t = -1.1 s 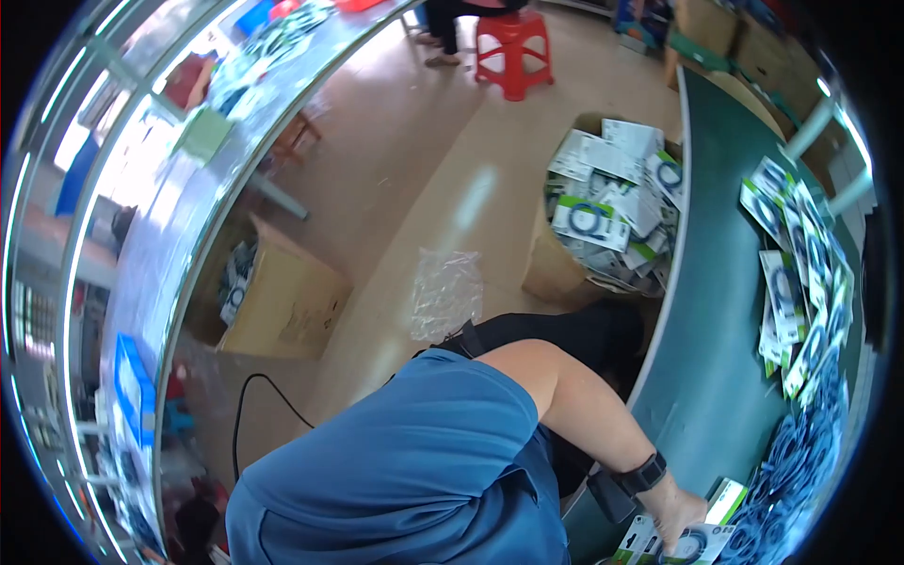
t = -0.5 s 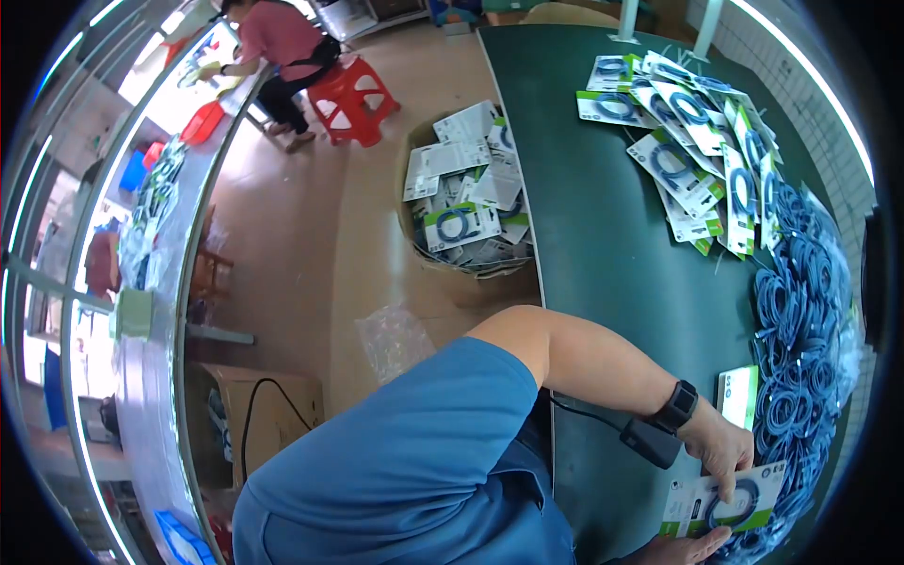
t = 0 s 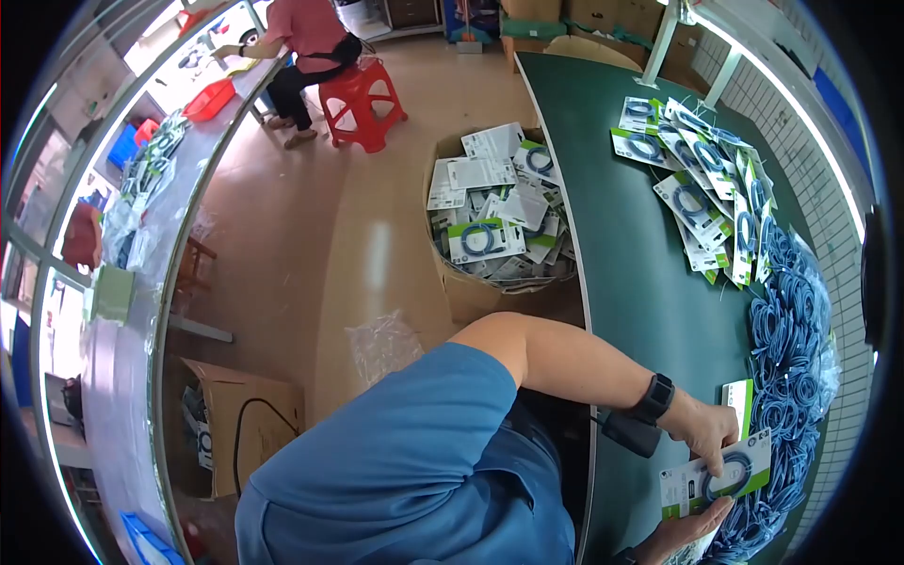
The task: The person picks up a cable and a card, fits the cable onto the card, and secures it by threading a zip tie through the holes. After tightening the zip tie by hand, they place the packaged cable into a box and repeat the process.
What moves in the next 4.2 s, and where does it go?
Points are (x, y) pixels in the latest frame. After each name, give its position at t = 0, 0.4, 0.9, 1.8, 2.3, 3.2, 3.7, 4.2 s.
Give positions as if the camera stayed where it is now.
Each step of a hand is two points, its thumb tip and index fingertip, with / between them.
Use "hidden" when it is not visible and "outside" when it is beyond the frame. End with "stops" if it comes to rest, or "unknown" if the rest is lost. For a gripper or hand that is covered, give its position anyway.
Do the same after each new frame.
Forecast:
green and white card with coiled blue cable: (718, 475) (712, 472) (718, 473) (738, 478) (739, 473) (741, 485) (718, 481) (780, 203)
left hand: (713, 481)/(720, 474) (705, 478)/(713, 470) (714, 465)/(713, 454) (734, 480)/(743, 465) (715, 478)/(735, 477) (731, 485)/(762, 466) (701, 479)/(714, 469) (772, 207)/(767, 212)

